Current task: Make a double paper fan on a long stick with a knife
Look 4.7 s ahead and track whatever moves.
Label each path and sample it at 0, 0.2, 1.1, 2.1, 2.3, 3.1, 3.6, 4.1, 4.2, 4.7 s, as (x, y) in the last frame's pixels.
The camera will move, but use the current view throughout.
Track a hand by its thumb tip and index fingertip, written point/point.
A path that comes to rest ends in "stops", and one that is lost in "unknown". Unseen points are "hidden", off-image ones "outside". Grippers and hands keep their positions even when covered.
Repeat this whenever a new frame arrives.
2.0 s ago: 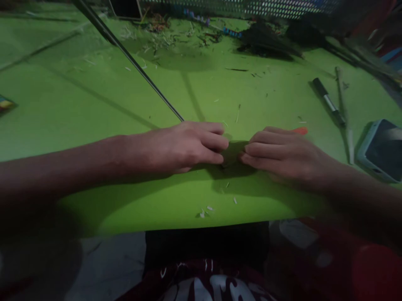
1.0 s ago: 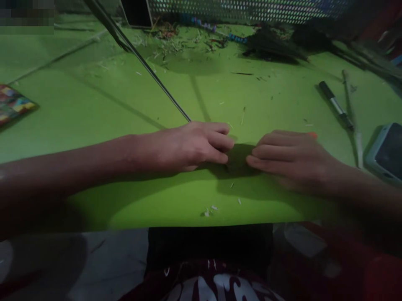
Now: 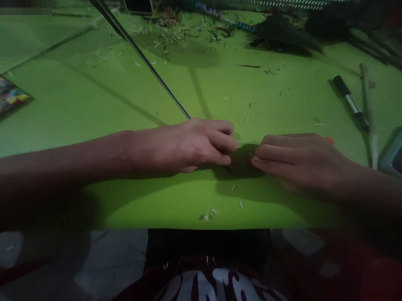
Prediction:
dark green double fan on a long stick: (139, 54) (144, 57) (145, 39) (140, 32) (126, 70) (146, 66) (151, 68) (152, 65) stops
knife with an orange handle: (286, 154) (288, 154) (283, 153) (286, 158) (283, 157) (268, 154) (267, 156) (267, 155) (267, 155) (270, 155)
left hand: (222, 159)/(228, 178) (223, 158)/(232, 176) (225, 155)/(228, 171) (215, 144)/(223, 154) (210, 149)/(224, 157) (209, 153)/(219, 159) (215, 160)/(220, 165) (217, 159)/(221, 166) (217, 160)/(219, 166) (218, 159)/(217, 166)
right hand: (262, 165)/(255, 169) (265, 163)/(258, 168) (258, 163)/(256, 170) (259, 166)/(248, 167) (259, 168)/(246, 168) (244, 164)/(238, 167) (236, 160)/(244, 171) (234, 162)/(244, 172) (238, 161)/(241, 168) (246, 159)/(249, 166)

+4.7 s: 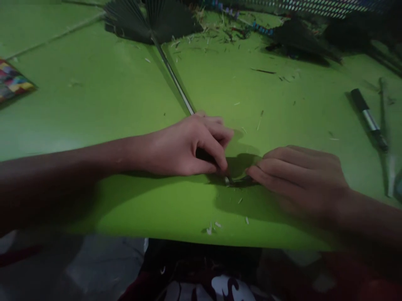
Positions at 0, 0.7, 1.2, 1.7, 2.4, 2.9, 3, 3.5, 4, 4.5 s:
dark green double fan on a long stick: (166, 64) (166, 64) (168, 69) (173, 69) (176, 72) (179, 75) (179, 75) (174, 72) (178, 76) (174, 68)
knife with an orange handle: (283, 171) (282, 173) (284, 173) (285, 174) (286, 176) (285, 177) (287, 178) (288, 177) (287, 170) (293, 175)
right hand: (256, 173)/(257, 179) (253, 176)/(264, 186) (257, 178)/(271, 186) (253, 180)/(263, 192) (255, 179)/(263, 190) (254, 181)/(257, 189) (256, 181)/(259, 188) (256, 182)/(259, 190) (252, 180)/(255, 186) (271, 180)/(265, 182)

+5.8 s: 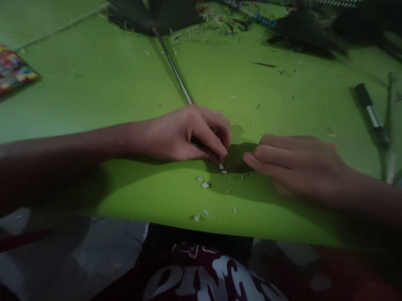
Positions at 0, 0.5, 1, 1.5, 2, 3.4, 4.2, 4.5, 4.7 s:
knife with an orange handle: (281, 160) (281, 160) (287, 152) (278, 143) (264, 142) (281, 142) (278, 159) (277, 162) (281, 165)
left hand: (221, 161)/(232, 168) (221, 161)/(234, 167) (220, 163)/(231, 168) (220, 162)/(228, 166) (221, 162)/(227, 168) (220, 162)/(229, 167) (218, 156)/(226, 163) (217, 157)/(225, 162) (218, 160)/(230, 164)
right hand: (251, 162)/(258, 173) (257, 162)/(253, 169) (269, 157)/(259, 162) (263, 155)/(248, 158) (248, 158)/(235, 158) (266, 152)/(252, 155) (252, 164)/(260, 172) (249, 161)/(256, 173) (252, 164)/(261, 177)

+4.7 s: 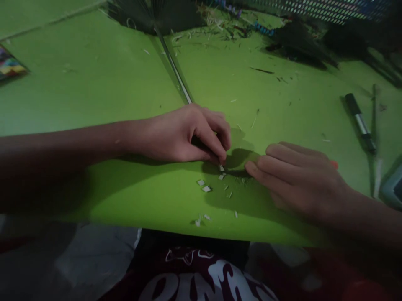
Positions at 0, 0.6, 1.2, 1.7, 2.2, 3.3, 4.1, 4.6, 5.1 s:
dark green double fan on a long stick: (169, 55) (174, 57) (167, 56) (176, 60) (169, 55) (167, 47) (153, 37) (155, 41) (161, 47)
knife with an orange handle: (281, 169) (281, 169) (278, 168) (284, 171) (282, 174) (298, 152) (240, 140) (237, 134) (234, 132)
left hand: (220, 164)/(232, 168) (218, 162)/(227, 169) (219, 160)/(225, 169) (217, 162)/(225, 169) (220, 161)/(225, 168) (212, 158)/(221, 160) (205, 160)/(210, 165) (205, 159)/(209, 164) (207, 160)/(207, 162)
right hand: (253, 168)/(261, 181) (262, 168)/(263, 177) (253, 167)/(261, 180) (259, 171)/(266, 184) (254, 171)/(261, 182) (271, 152)/(265, 155) (234, 155)/(216, 154) (230, 149)/(217, 155) (224, 152)/(210, 152)

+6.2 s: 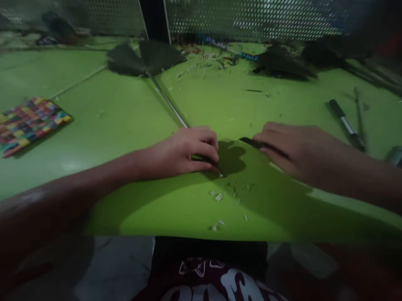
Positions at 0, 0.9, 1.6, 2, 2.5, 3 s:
dark green double fan on a long stick: (162, 94) (145, 96) (144, 98) (142, 97) (142, 93) (130, 79)
knife with an orange handle: (283, 154) (265, 201) (265, 212) (265, 214) (305, 217) (345, 163)
left hand: (216, 166)/(217, 166) (227, 163)/(225, 166) (226, 163)/(226, 166) (225, 164)/(224, 167) (219, 165)/(223, 166) (205, 143)/(212, 148)
right hand: (260, 151)/(249, 148) (261, 193)/(245, 189) (259, 201)/(243, 188) (258, 205)/(241, 190) (283, 188)/(270, 181) (276, 146)/(273, 127)

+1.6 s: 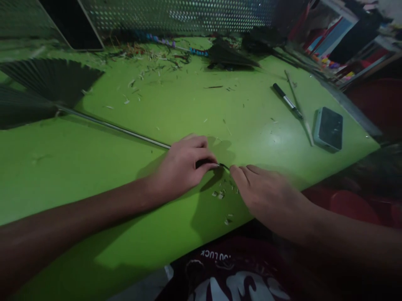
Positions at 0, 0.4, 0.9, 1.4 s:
dark green double fan on a long stick: (104, 124) (101, 123) (99, 119) (73, 105)
knife with an orange handle: (258, 189) (258, 190) (284, 181) (296, 132)
left hand: (216, 162)/(216, 164) (216, 163)/(215, 166) (211, 166)/(214, 166) (190, 150)/(197, 152)
right hand: (251, 183)/(235, 177) (252, 186)/(234, 179) (265, 166)/(254, 163) (251, 135)/(243, 118)

